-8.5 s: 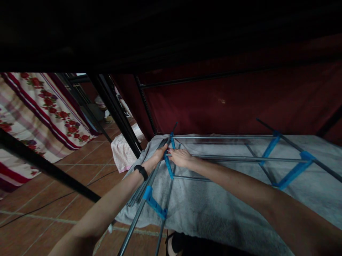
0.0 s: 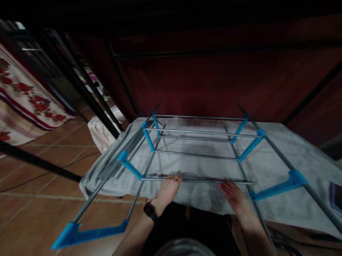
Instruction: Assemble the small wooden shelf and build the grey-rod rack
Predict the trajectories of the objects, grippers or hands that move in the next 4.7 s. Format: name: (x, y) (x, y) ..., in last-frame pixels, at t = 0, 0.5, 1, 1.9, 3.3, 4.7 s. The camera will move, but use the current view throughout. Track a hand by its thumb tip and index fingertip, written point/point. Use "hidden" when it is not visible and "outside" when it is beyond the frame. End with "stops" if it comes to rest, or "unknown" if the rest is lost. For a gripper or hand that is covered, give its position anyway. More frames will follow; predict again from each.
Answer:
grey metal rod: (197, 181) (198, 181) (200, 183) (200, 187) stops
right hand: (227, 182)/(227, 181) (224, 185)/(225, 182) (226, 187)/(226, 185) (225, 189)/(224, 191) (221, 185)/(221, 186) (219, 184)/(222, 190)

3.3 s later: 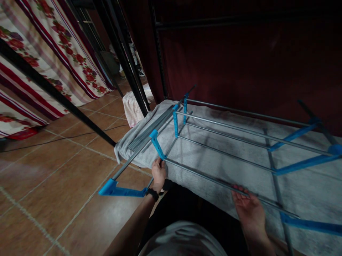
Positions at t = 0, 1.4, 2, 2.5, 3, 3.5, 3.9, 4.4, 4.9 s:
right hand: (248, 192)/(247, 192) (246, 189)/(248, 197) (238, 194)/(234, 192) (226, 188)/(225, 182) (216, 188)/(217, 184) (216, 188)/(215, 185) (217, 187)/(215, 185) (218, 184)/(216, 185) (218, 184)/(215, 184)

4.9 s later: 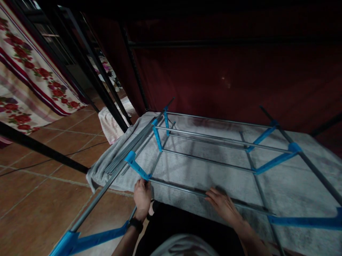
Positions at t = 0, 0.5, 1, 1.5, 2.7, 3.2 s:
grey metal rod: (206, 194) (207, 195) (210, 196) (215, 185) (237, 175) (253, 183)
right hand: (208, 197)/(204, 198) (206, 196)/(206, 199) (208, 197)/(210, 203) (210, 187)/(209, 186) (241, 179)/(235, 172) (255, 183)/(252, 179)

